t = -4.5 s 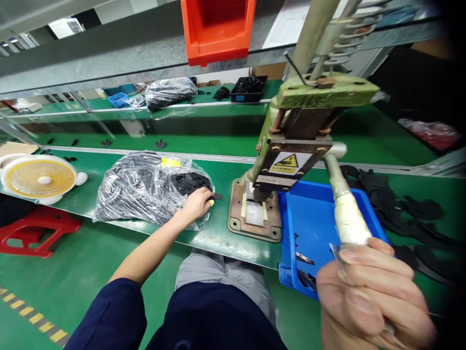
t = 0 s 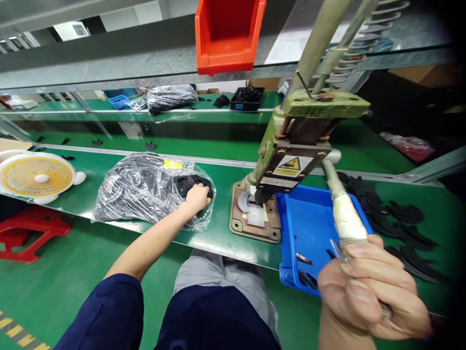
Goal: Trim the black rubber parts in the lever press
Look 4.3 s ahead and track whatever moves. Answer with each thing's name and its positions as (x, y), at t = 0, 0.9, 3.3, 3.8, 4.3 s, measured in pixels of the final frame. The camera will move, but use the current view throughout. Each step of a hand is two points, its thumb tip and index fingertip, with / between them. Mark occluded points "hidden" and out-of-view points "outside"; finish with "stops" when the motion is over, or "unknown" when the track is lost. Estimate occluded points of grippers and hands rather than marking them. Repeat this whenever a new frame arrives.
tape-wrapped press lever: (347, 214) (376, 215) hidden hidden outside
curved black rubber piece: hidden (200, 189) hidden (246, 198) (245, 204)
left hand: (207, 199)/(207, 195) (204, 185)/(200, 185) unknown

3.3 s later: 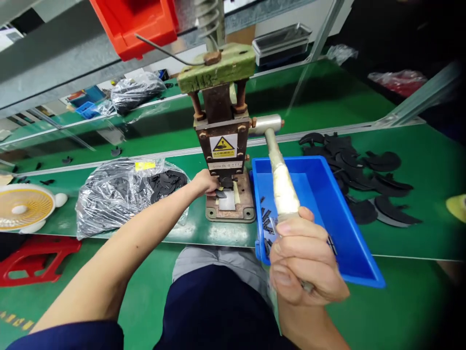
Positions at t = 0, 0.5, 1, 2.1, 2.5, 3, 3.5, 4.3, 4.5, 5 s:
curved black rubber piece: hidden (213, 192) (207, 194) (185, 243) (187, 246) (183, 251) (176, 249) (141, 147) (139, 147) (133, 148)
curved black rubber piece: hidden (215, 186) (211, 193) (197, 239) (196, 241) (194, 246) (188, 247) (145, 148) hidden hidden

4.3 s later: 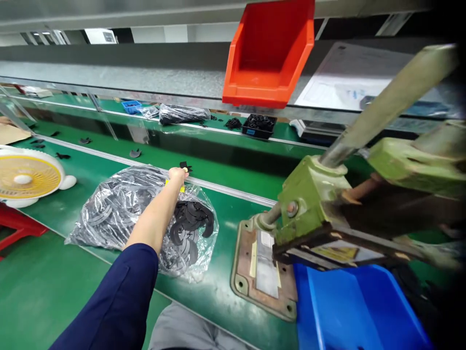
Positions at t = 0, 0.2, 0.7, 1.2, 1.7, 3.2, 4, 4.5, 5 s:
small black strip: hidden hidden hidden outside outside outside (269, 256) (266, 257) hidden

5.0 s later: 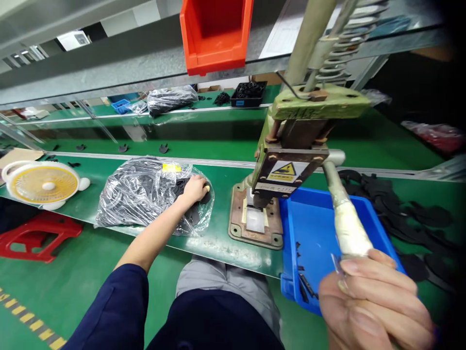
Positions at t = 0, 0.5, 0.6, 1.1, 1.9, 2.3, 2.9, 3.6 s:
tape-wrapped press lever: (349, 224) (357, 227) (357, 226) (357, 225) (362, 225) (361, 225) (348, 224) (346, 228)
curved black rubber piece: hidden hidden (199, 187) (235, 198) (252, 207) (254, 204) (240, 206) (240, 206)
curved black rubber piece: hidden hidden hidden hidden hidden hidden (195, 185) (198, 200)
left hand: (207, 188)/(205, 186) (198, 186)/(200, 184) (191, 184)/(195, 180) (234, 197)/(226, 193) (245, 206)/(242, 201) (247, 205)/(242, 200) (191, 190)/(193, 187) (195, 201)/(199, 201)
right hand: (357, 308)/(350, 317) (352, 300)/(346, 313) (350, 298)/(347, 313) (357, 302)/(349, 312) (366, 308)/(355, 321) (350, 303)/(356, 321) stops

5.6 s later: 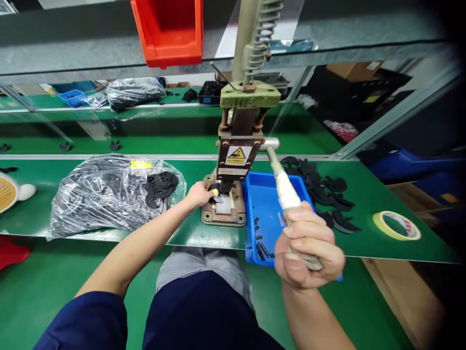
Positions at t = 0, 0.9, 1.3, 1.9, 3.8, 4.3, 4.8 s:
tape-wrapped press lever: (287, 193) (360, 137) stops
curved black rubber piece: (214, 194) (197, 217) (198, 235) (202, 236) hidden hidden (139, 144)
curved black rubber piece: (215, 190) (204, 216) (206, 233) (206, 235) hidden hidden hidden
left hand: (217, 194)/(212, 193) (202, 221)/(202, 217) (203, 234)/(207, 235) (189, 239)/(200, 239) unknown
right hand: (282, 247)/(290, 242) (210, 224)/(209, 228) (205, 239)/(202, 242) (213, 235)/(206, 228) unknown

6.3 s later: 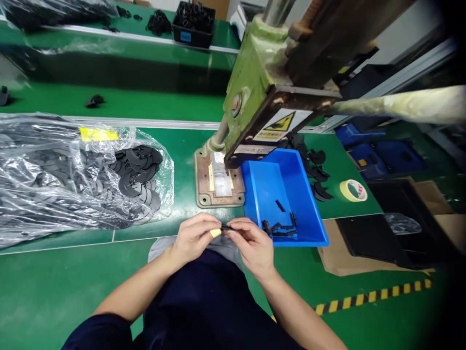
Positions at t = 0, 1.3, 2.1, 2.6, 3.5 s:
tape-wrapped press lever: (400, 107) (367, 175) (322, 177) (329, 179) (330, 180)
small black strip: (226, 227) (221, 173) hidden hidden hidden
curved black rubber piece: hidden hidden hidden (153, 159) (197, 170)
left hand: (218, 231)/(223, 228) (207, 176)/(219, 174) (156, 168)/(153, 158) (147, 152)/(150, 153) (208, 175)/(192, 171)
right hand: (229, 232)/(228, 226) outside/(390, 252) (344, 248)/(325, 250) (350, 250)/(328, 251) (339, 245)/(332, 250)

